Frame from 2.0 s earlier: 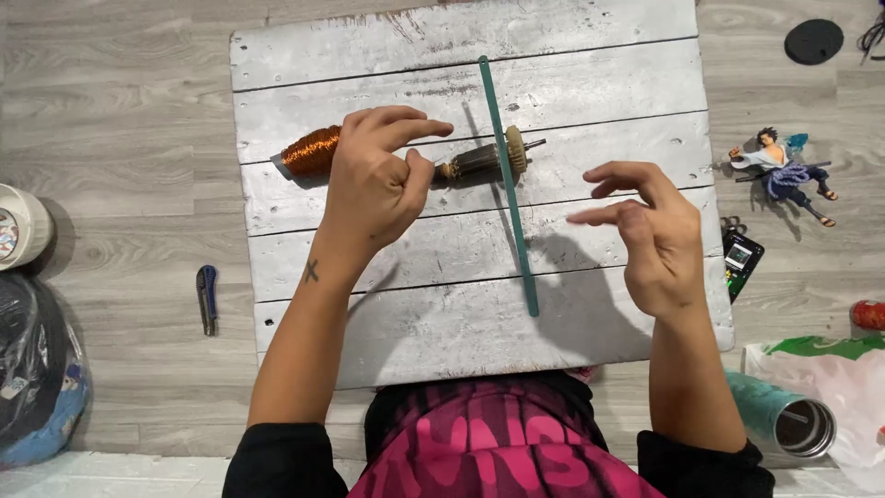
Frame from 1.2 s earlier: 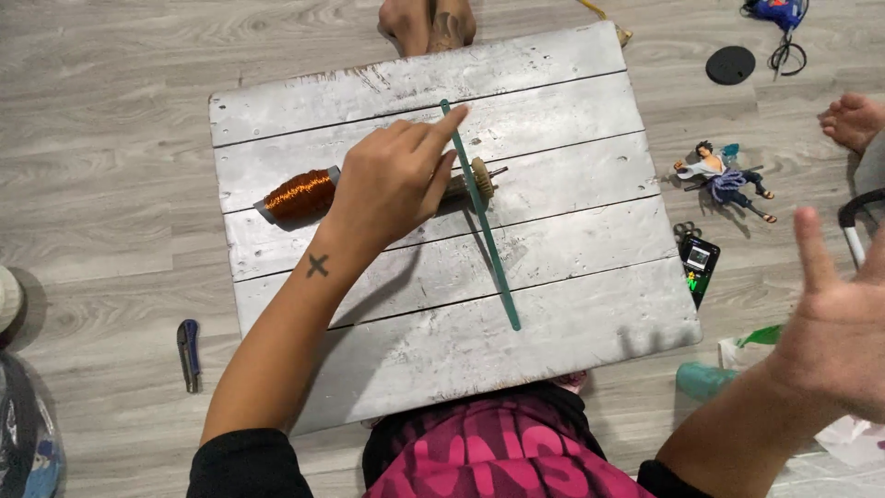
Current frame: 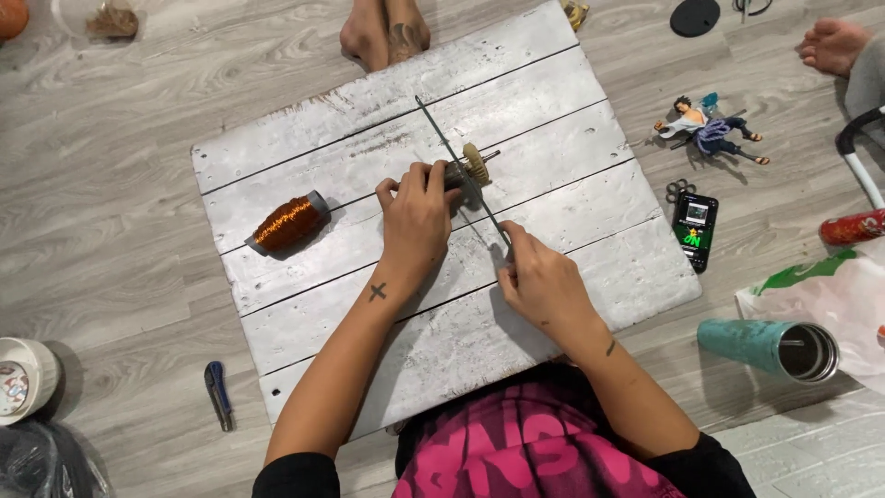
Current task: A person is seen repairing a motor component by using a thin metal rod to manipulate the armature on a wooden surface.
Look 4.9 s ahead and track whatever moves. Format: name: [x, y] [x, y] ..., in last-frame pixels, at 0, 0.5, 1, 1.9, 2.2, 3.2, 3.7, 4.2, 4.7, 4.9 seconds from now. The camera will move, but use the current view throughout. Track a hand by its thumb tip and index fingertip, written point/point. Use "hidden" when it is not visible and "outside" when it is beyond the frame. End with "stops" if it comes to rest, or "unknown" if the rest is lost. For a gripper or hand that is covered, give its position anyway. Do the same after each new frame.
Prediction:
green hacksaw blade: [472, 185] [490, 136] [479, 124] [505, 190] [498, 178] [475, 135] [472, 128] [476, 131] [475, 131] [494, 185]
motor armature with beige fan: [448, 176] [475, 142] stops
left hand: [462, 187]/[445, 162] [482, 155]/[472, 130] [477, 155]/[466, 136] stops
right hand: [513, 268]/[503, 223] [509, 207]/[501, 151] [503, 199]/[493, 144] [535, 264]/[516, 211] [530, 245]/[512, 192] [513, 211]/[495, 160] [509, 206]/[494, 151] [516, 207]/[497, 154] [513, 201]/[496, 149] [530, 245]/[512, 194]

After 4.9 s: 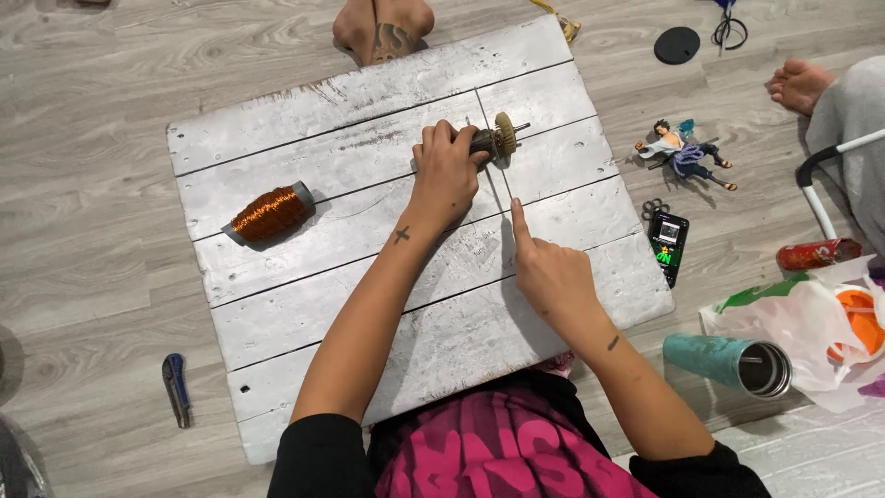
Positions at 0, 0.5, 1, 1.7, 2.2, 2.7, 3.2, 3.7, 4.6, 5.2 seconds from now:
green hacksaw blade: [506, 181] [502, 166] [500, 161] [487, 117] [489, 130] [498, 153] [512, 189] [499, 156] [507, 175] [513, 190]
right hand: [531, 245]/[516, 193] [526, 231]/[511, 179] [527, 235]/[512, 180] [516, 195]/[501, 141] [520, 202]/[504, 149] [525, 224]/[510, 172] [543, 264]/[522, 207] [526, 236]/[511, 180] [534, 244]/[518, 189] [541, 261]/[524, 205]

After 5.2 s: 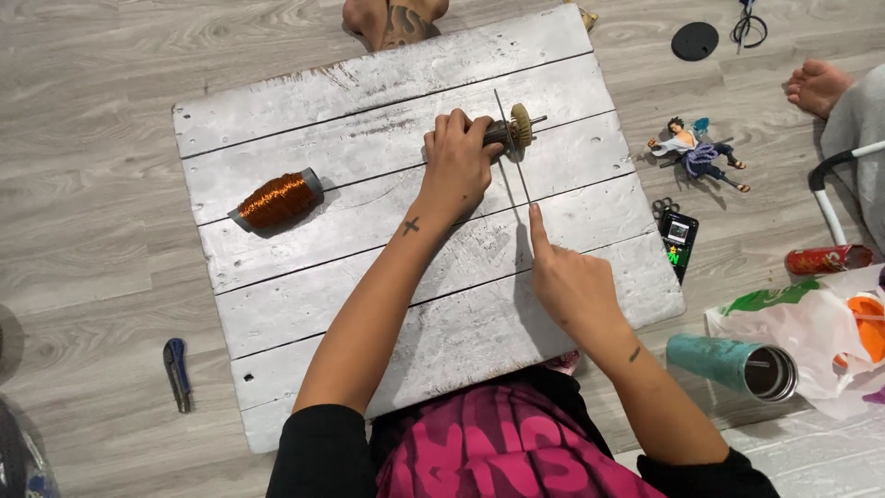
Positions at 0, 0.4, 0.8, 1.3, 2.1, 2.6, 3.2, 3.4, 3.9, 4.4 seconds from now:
green hacksaw blade: [524, 184] [516, 161] [513, 147] [527, 196] [523, 172] [526, 191] [524, 181] [506, 124] [519, 179] [524, 153]
right hand: [550, 258]/[535, 200] [541, 239]/[527, 180] [543, 216]/[525, 160] [555, 268]/[539, 211] [548, 242]/[531, 181] [548, 259]/[535, 202] [548, 249]/[532, 194] [532, 197]/[518, 141] [539, 254]/[523, 196] [543, 234]/[533, 177]

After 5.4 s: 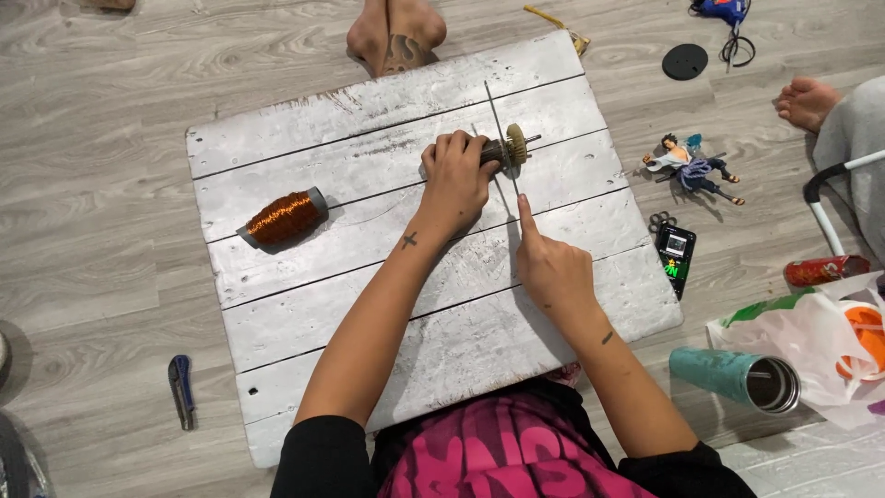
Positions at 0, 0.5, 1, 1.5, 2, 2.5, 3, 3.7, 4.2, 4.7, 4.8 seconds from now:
green hacksaw blade: [513, 174] [512, 178] [522, 210] [506, 162] [515, 182] [522, 204] [506, 156] [507, 160] [508, 160] [519, 200] [516, 186]
right hand: [534, 240]/[523, 192] [531, 240]/[522, 193] [544, 277]/[531, 226] [532, 228]/[517, 179] [540, 243]/[525, 194] [546, 269]/[533, 216] [532, 224]/[519, 173] [533, 227]/[519, 176] [532, 224]/[520, 174] [545, 269]/[531, 216] [539, 251]/[527, 198]

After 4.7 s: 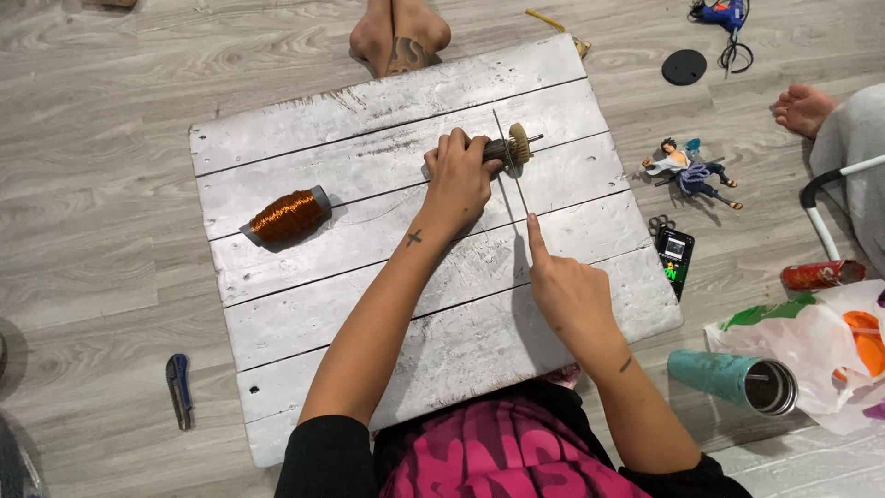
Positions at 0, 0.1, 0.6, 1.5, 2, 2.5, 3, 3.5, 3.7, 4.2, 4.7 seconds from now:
green hacksaw blade: [523, 199] [519, 185] [520, 193] [513, 156] [522, 197] [522, 189] [507, 144] [525, 200] [512, 158] [525, 204] [512, 159]
right hand: [547, 267]/[534, 215] [542, 250]/[530, 197] [541, 260]/[531, 207] [535, 219]/[524, 168] [545, 262]/[533, 210] [544, 255]/[534, 204] [531, 210]/[520, 162] [548, 264]/[535, 212] [535, 222]/[522, 171] [548, 270]/[537, 218] [532, 226]/[522, 176]

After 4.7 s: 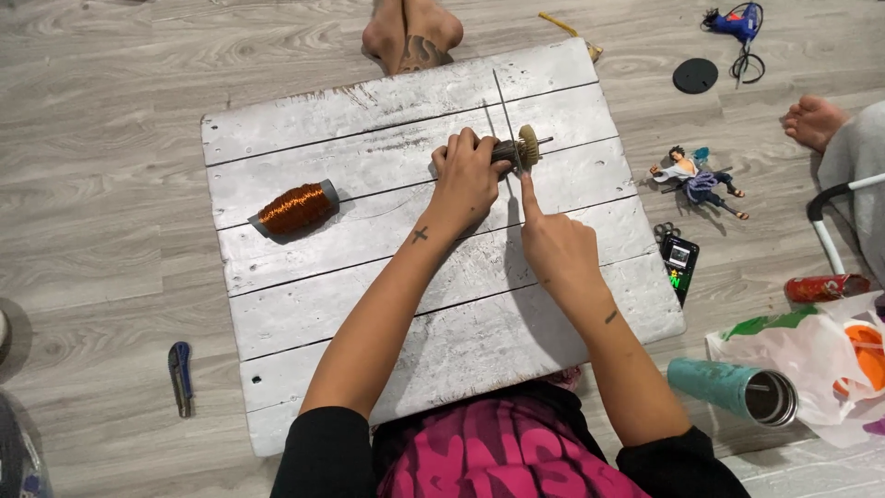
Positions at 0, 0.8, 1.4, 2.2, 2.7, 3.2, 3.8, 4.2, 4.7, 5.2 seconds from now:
green hacksaw blade: [520, 160] [522, 169] [515, 145] [526, 183] [519, 160] [519, 153] [519, 156] [531, 207] [533, 211] [529, 204]
right hand: [538, 227]/[529, 178] [540, 238]/[531, 186] [536, 195]/[525, 151] [546, 251]/[536, 198] [541, 232]/[530, 178] [541, 223]/[530, 170] [540, 225]/[530, 173] [552, 272]/[540, 218] stops

